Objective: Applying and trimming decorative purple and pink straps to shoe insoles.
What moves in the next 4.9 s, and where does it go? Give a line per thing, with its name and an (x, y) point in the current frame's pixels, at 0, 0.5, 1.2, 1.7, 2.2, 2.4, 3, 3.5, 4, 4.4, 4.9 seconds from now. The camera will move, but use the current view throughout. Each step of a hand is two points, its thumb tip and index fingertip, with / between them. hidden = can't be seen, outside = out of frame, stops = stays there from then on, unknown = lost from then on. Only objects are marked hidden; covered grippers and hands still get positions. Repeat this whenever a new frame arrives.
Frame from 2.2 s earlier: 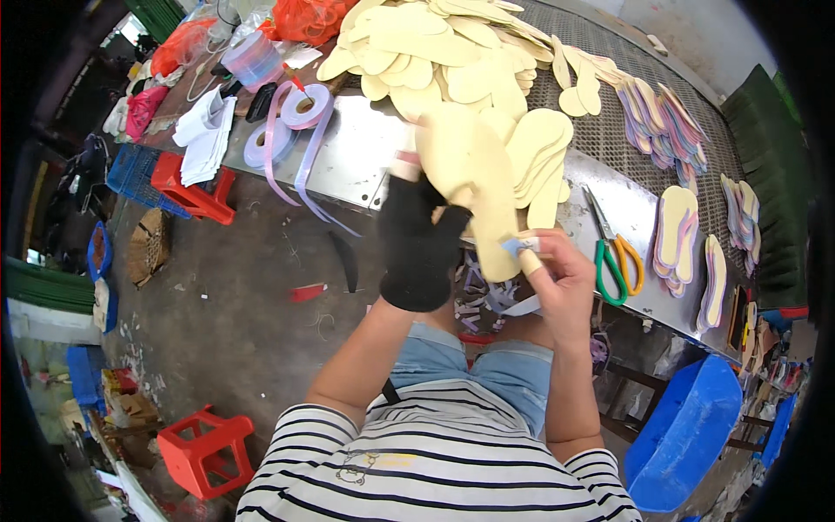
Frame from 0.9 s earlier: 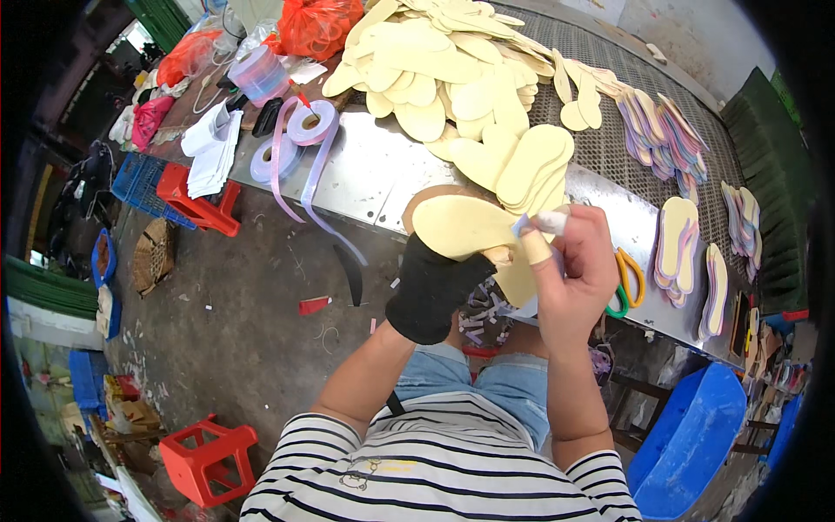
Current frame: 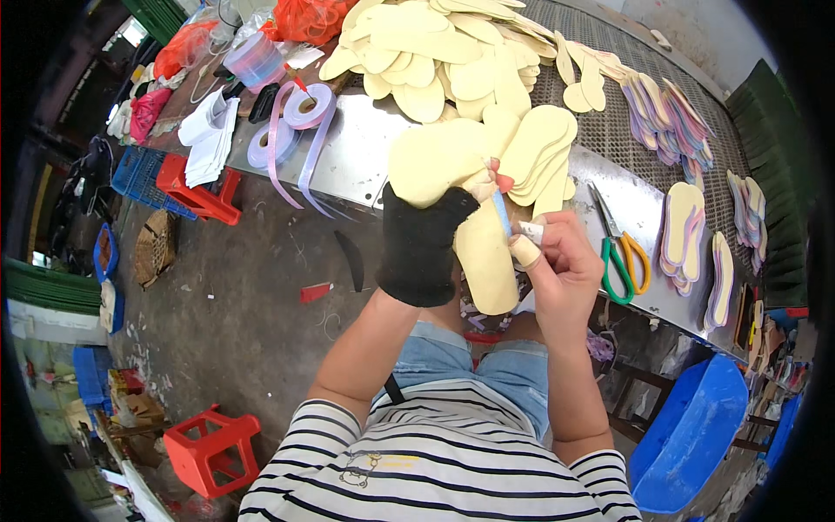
yellow insole: (467, 209) (453, 201) (426, 183) (459, 182) (482, 221) (475, 217) (400, 310) (413, 346) (431, 330) (464, 303) (461, 290)
light blue-purple ribbon strip: (502, 215) (479, 181) (482, 233) (495, 220) (512, 263) (509, 259) (487, 281) (505, 281) (499, 261) (485, 257) (473, 267)
left hand: (481, 186)/(477, 155) (486, 202)/(491, 181) (468, 181)/(478, 167) (487, 197)/(481, 176) (508, 260)/(508, 226) (502, 245)/(498, 212) (453, 305)/(459, 286) (486, 322)/(488, 305) (453, 292)/(463, 279) (460, 246)/(457, 207) (478, 229)/(464, 203)
right hand: (514, 243)/(523, 245) (490, 218)/(485, 214) (497, 270)/(494, 269) (492, 237)/(498, 245) (512, 199)/(508, 208) (502, 214)/(498, 210) (497, 295)/(497, 271) (549, 247)/(544, 235) (555, 289)/(561, 277) (491, 293)/(498, 287) (480, 279)/(484, 277)

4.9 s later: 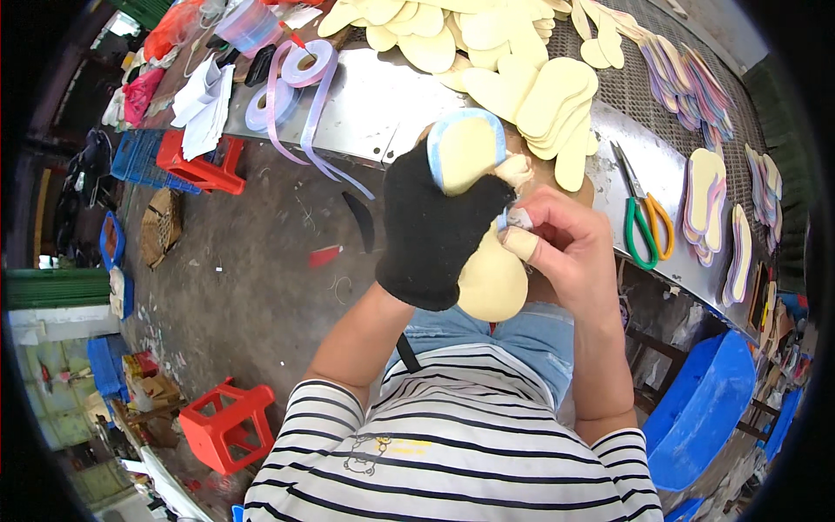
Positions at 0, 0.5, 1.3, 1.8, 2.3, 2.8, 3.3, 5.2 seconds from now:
yellow insole: (489, 245) (427, 147) (351, 221) (433, 204) (454, 213) (490, 195) (517, 190) (532, 268)
green and orange scissors: (641, 209) (641, 209) (636, 204) (603, 248) (529, 291) (635, 210) (640, 193) (640, 193)
light blue-purple ribbon strip: (502, 219) (498, 174) (421, 233) (498, 203) (491, 194) (576, 268) hidden hidden
left hand: (508, 175)/(491, 146) (447, 149)/(452, 137) (327, 188)/(354, 215) (425, 171)/(446, 172) (440, 170)/(460, 176) (492, 184)/(495, 178) (538, 213)/(537, 203) (545, 198)/(539, 200)
right hand: (509, 234)/(512, 231) (520, 166)/(516, 163) (645, 201)/(654, 189) (589, 278)/(602, 247) (505, 332)/(531, 289) (635, 234)/(650, 234) (545, 236)/(559, 244) (570, 190)/(568, 203)

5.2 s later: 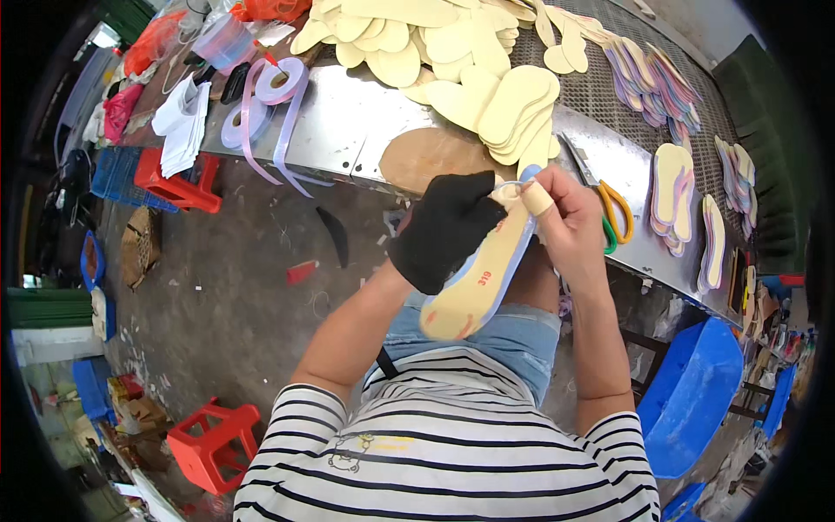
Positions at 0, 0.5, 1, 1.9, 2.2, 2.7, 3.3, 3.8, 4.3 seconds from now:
yellow insole: (488, 268) (473, 205) (608, 184) (716, 239) stops
yellow insole: hidden hidden hidden hidden hidden hidden hidden (548, 124) (540, 149)
stack of yellow insoles: (518, 111) (518, 111) (518, 111) (518, 111) (518, 111) (530, 94) (470, 65) (492, 97) (466, 64)
light blue-purple ribbon strip: hidden hidden (483, 245) (487, 183) (534, 214) (536, 155) (540, 228) (555, 242) (550, 256)
left hand: (501, 202)/(497, 204) (463, 159)/(473, 162) (485, 205)/(509, 214) (460, 193)/(471, 193) (465, 167)/(460, 150) (514, 121)/(493, 89) (445, 85)/(445, 84) (454, 112)/(460, 112) (460, 125)/(465, 103)
right hand: (524, 192)/(524, 204) (496, 229)/(500, 247) (592, 211)/(594, 181) (500, 183)/(486, 164) (578, 171)/(569, 152) (527, 164)/(529, 150) (548, 144)/(539, 143) (572, 179)/(563, 178) (566, 201)/(555, 196)

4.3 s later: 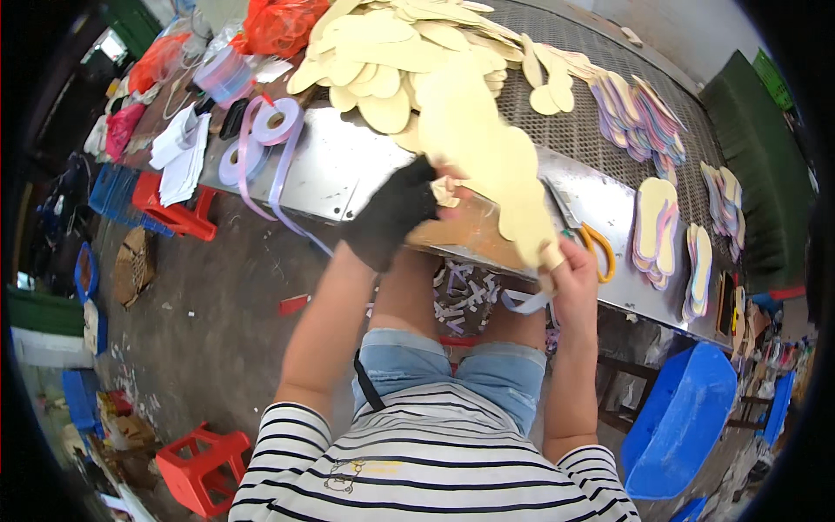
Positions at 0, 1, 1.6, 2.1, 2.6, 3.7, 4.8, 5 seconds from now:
yellow insole: (522, 198) (465, 231) (474, 234) (425, 220) (431, 218) (397, 185) (421, 212) (432, 272)
light blue-purple ribbon strip: (530, 301) (507, 218) (507, 214) (483, 223) (471, 229) (461, 233) (485, 232) (469, 269)
left hand: (443, 180)/(450, 155) (466, 252)/(447, 211) (475, 247)/(465, 211) (434, 183)/(436, 151) (448, 192)/(447, 158) (450, 202)/(448, 187) (367, 194)/(330, 160) (439, 299)/(441, 251)
right hand: (546, 248)/(535, 243) (516, 226)/(516, 218) (521, 224)/(532, 223) (501, 226)/(498, 224) (478, 257)/(488, 263) (462, 253)/(462, 260) (483, 273)/(481, 260) (471, 292)/(469, 269)

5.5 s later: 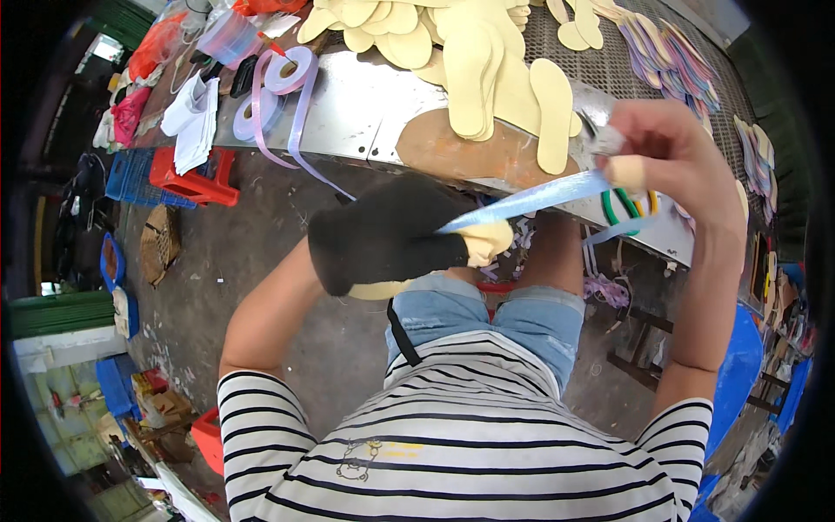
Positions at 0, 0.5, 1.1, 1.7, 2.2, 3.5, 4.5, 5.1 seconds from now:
yellow insole: (404, 282) (419, 234) (464, 219) (408, 147) (439, 176) (392, 215) (500, 185) (523, 226)
green and orange scissors: (621, 193) (621, 193) (621, 193) (621, 193) (621, 193) (536, 285) (629, 171) (629, 171)
light blue-purple ribbon strip: (528, 201) (519, 199) (486, 206) (488, 179) (486, 237) (463, 197) hidden (566, 247)
left hand: (476, 260)/(489, 237) (473, 209)/(480, 177) (494, 168)/(483, 142) (440, 142)/(461, 136) (464, 190)/(466, 180) (424, 175)/(446, 185) (504, 186)/(503, 176) (540, 246)/(536, 233)
right hand: (608, 180)/(600, 166) (537, 237)/(544, 223) (499, 216)/(514, 221) (513, 164)/(508, 157) (499, 224)/(497, 223) (517, 323)/(545, 282) (537, 231)/(551, 233) (571, 168)/(574, 176)

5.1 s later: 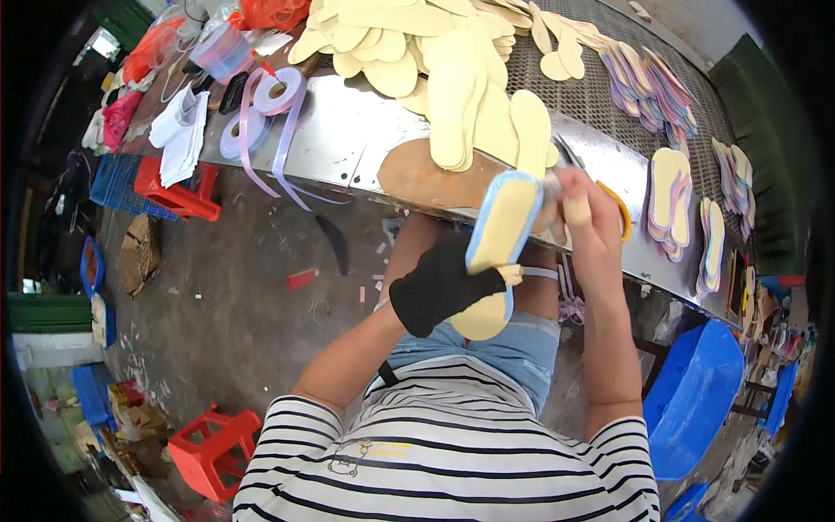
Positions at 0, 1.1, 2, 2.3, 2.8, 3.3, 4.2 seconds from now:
yellow insole: (493, 256) (498, 285) (501, 206) (607, 147) (714, 230) (715, 244) (715, 244)
light blue-purple ribbon strip: (538, 273) hidden hidden (474, 225) (494, 188) (526, 216) (549, 195)
left hand: (512, 272)/(509, 260) (499, 208)/(495, 211) (465, 205)/(472, 195) (472, 208)/(486, 221) (486, 213)/(493, 209) (484, 222)/(486, 211) (508, 154)/(500, 134)
right hand: (542, 198)/(546, 206) (530, 203)/(522, 220) (518, 218)/(507, 225) (595, 204)/(602, 174) (713, 227)/(718, 218) (560, 173)/(546, 165) (556, 202)/(545, 205)

